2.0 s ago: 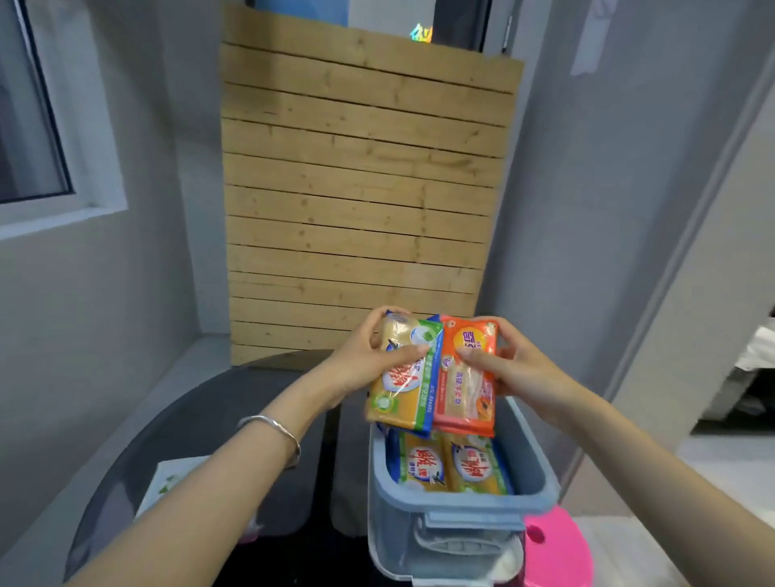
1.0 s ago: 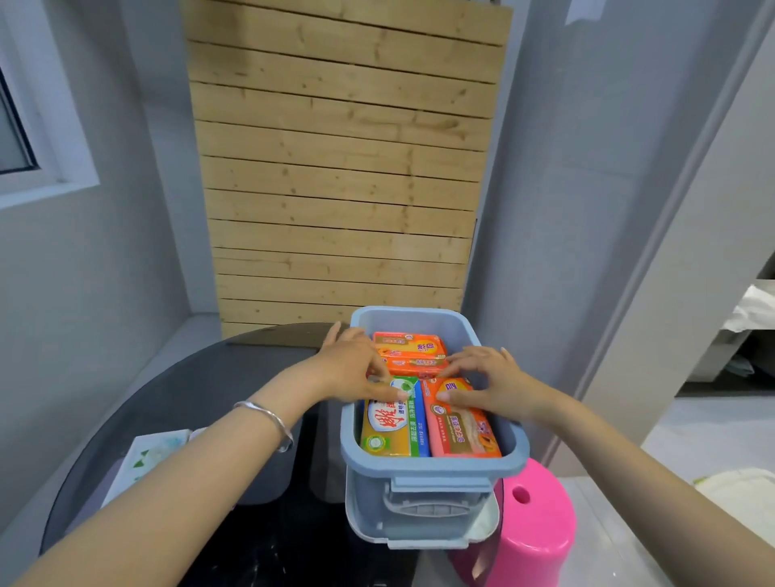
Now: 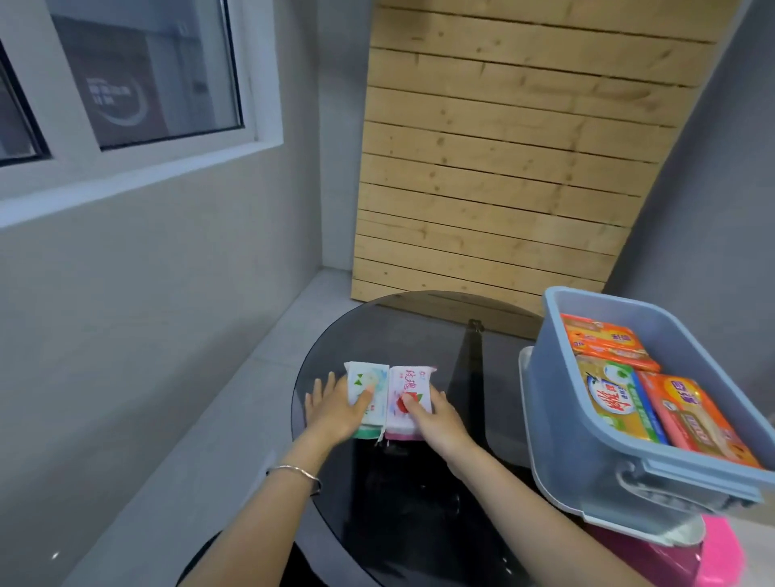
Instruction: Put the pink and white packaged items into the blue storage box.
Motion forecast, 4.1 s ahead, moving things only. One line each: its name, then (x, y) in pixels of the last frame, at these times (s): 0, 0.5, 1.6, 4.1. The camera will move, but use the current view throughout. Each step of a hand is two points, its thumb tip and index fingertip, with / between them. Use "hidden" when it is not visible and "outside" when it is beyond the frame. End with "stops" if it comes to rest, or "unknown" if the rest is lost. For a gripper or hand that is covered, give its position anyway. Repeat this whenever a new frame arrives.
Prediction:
white and green soap pack: (367, 396) (398, 348) (608, 321) (413, 307)
pink rose soap pack: (408, 399) (448, 357) (668, 331) (474, 315)
blue storage box: (642, 424) (642, 424) (642, 424) (456, 379)
left hand: (369, 386)/(349, 370) (394, 331)/(387, 323) (594, 302)/(578, 311) (402, 307)/(407, 300)
right hand: (402, 393)/(408, 381) (447, 357)/(462, 327) (651, 326)/(639, 326) unknown

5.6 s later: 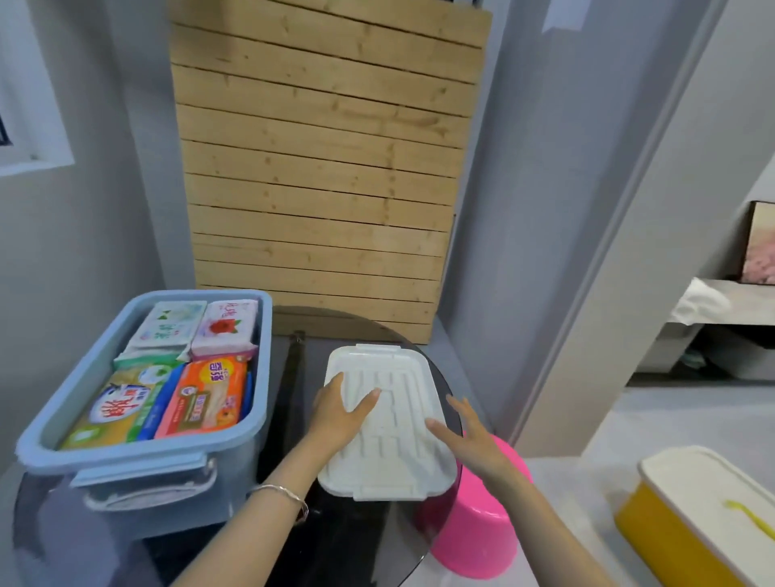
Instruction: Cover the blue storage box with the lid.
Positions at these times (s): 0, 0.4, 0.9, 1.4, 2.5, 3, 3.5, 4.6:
blue storage box: (157, 418) (157, 418) (157, 418) (157, 418) (157, 418) (157, 418) (216, 429) (251, 362)
white box lid: (385, 420) (390, 418) (416, 286) (222, 177) (173, 349) (181, 368) (234, 341) (274, 308)
left hand: (379, 387)/(342, 367) (375, 398)/(339, 376) (367, 273)/(385, 274) (153, 184)/(243, 188) (94, 331)/(115, 322) (119, 354)/(140, 367) (192, 347)/(194, 350) (192, 292)/(204, 298)
right hand: (424, 417)/(443, 390) (417, 431)/(443, 405) (467, 298)/(486, 259) (169, 224)/(210, 164) (233, 337)/(233, 334) (249, 357)/(245, 343) (317, 339)/(319, 344) (351, 327)/(375, 309)

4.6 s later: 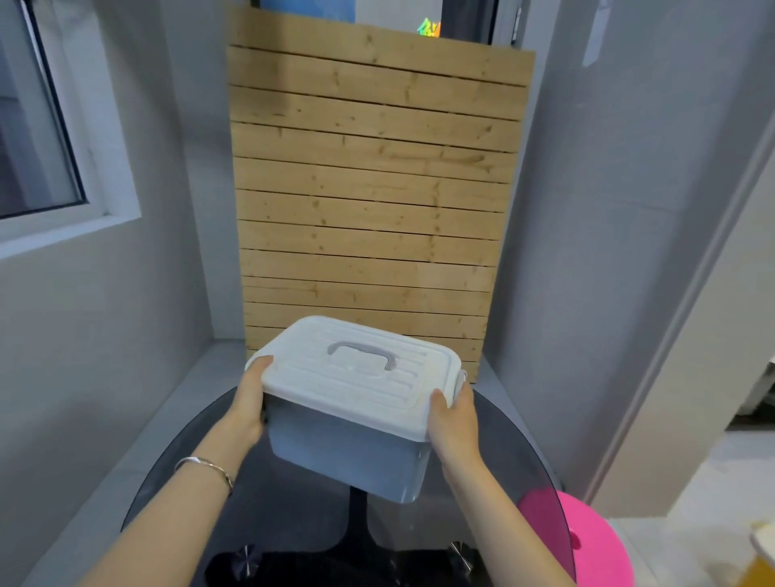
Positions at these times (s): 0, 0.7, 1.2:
left hand: (272, 355)/(283, 361) (263, 360)/(263, 362) (256, 354)/(263, 360)
right hand: (439, 391)/(458, 368) (434, 367)/(429, 349) (433, 366)/(429, 348)

